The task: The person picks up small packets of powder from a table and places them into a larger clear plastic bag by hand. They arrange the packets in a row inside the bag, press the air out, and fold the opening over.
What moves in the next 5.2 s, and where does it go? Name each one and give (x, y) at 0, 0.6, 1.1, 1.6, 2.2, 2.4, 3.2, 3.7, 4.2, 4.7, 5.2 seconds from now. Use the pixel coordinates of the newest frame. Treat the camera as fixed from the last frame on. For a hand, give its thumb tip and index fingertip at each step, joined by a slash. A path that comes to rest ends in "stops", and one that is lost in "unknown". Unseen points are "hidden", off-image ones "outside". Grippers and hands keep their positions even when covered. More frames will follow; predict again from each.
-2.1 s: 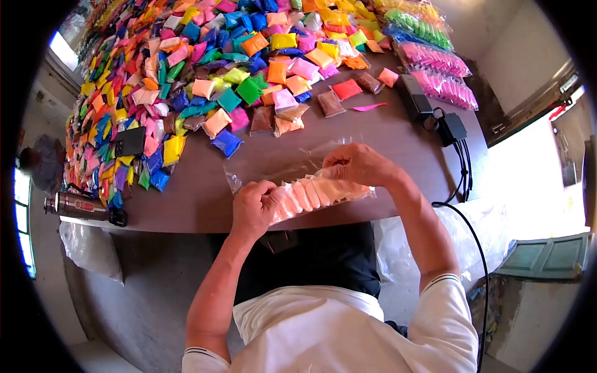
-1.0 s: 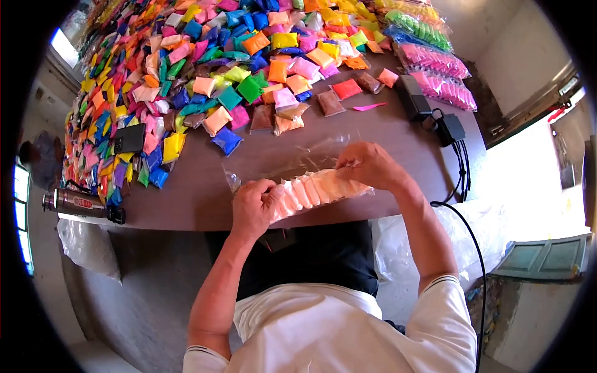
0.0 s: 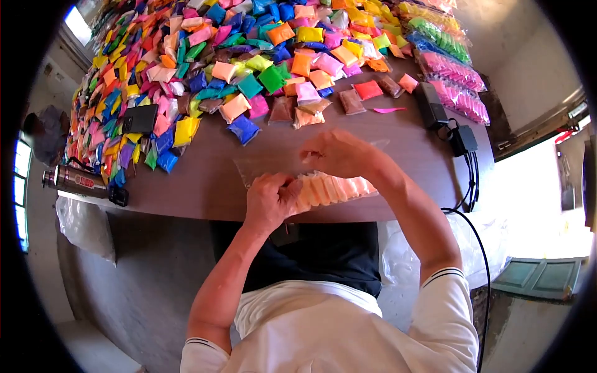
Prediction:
left hand: (300, 184)/(290, 186) (298, 184)/(292, 182) (294, 188)/(291, 182) (229, 179)/(233, 180) (241, 172)/(249, 195) (247, 184)/(248, 203) (254, 199)/(251, 195) stops
right hand: (307, 162)/(306, 158) (313, 176)/(312, 170) (315, 182)/(315, 176) (314, 188)/(316, 185) (314, 189)/(317, 190) (314, 188)/(318, 189) (355, 178)/(361, 166) (389, 153)/(387, 168) (386, 169)/(384, 175) (389, 170)/(390, 167) (385, 186)/(386, 175)

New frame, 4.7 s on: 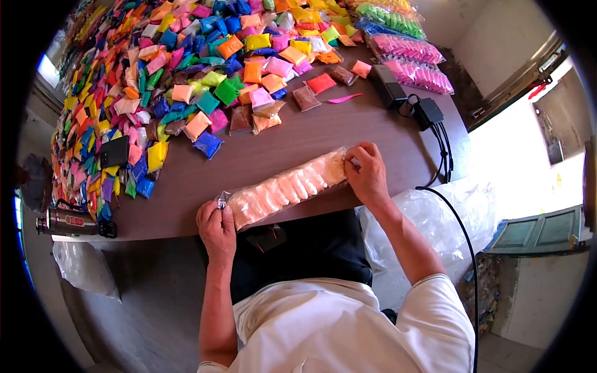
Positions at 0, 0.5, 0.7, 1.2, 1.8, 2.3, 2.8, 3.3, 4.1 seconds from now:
clear plastic bag of peach packets: (290, 186) (289, 188) (288, 187) (287, 188) (287, 188) (286, 185) (291, 180) (287, 163) (291, 166)
right hand: (351, 156)/(351, 153) (348, 172)/(347, 162) (340, 174)/(342, 158) (317, 197)/(312, 176) (304, 199)/(296, 185) (309, 184)/(300, 174) (301, 164)/(309, 166) (281, 153)/(277, 135) (260, 185)/(247, 159)

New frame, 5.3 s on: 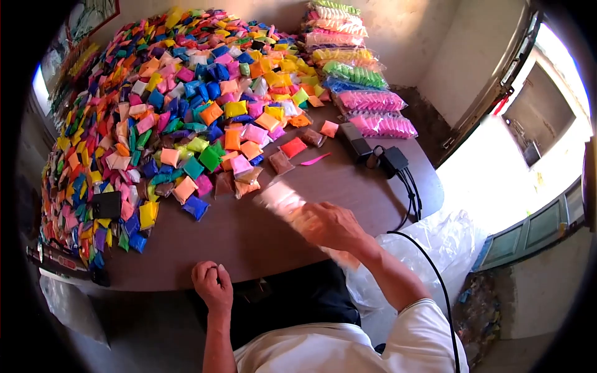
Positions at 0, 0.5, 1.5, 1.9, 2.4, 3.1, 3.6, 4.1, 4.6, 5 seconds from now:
clear plastic bag of peach packets: (306, 222) (315, 223) (300, 225) (292, 229) (286, 232) (288, 230) (292, 223) (282, 229) stops
left hand: (220, 267)/(218, 272) (220, 267)/(219, 271) (234, 283)/(232, 288) (234, 281)/(232, 286) (233, 279)/(230, 284) (234, 281)/(231, 286) (237, 286)/(233, 287) (248, 293)/(248, 298) (256, 299)/(254, 301) (246, 289)/(256, 299)
right hand: (309, 233)/(306, 208) (321, 210)/(332, 193) (327, 178)/(330, 172) (319, 183)/(321, 181) (318, 187)/(316, 180) (327, 176)/(324, 182) (329, 176)/(326, 178) (329, 177)/(328, 170) (322, 186)/(320, 184) (321, 186)/(319, 184)

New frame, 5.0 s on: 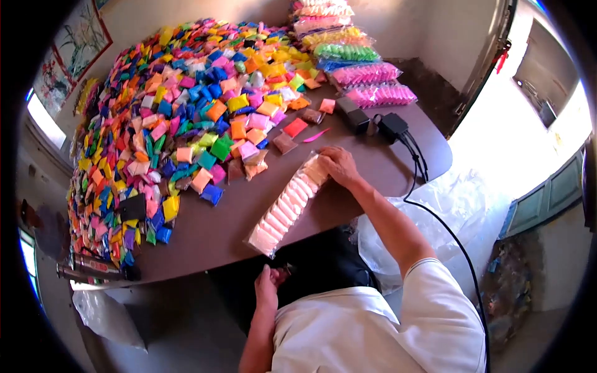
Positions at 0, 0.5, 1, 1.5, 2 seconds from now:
left hand: (264, 265)/(274, 274) (257, 252)/(270, 258) (252, 249)/(268, 257) (242, 249)/(255, 260) (218, 238)/(231, 248)
right hand: (321, 158)/(321, 156) (321, 158)/(320, 155) (320, 162)/(320, 161) (326, 168)/(329, 172) (326, 169)/(329, 174)

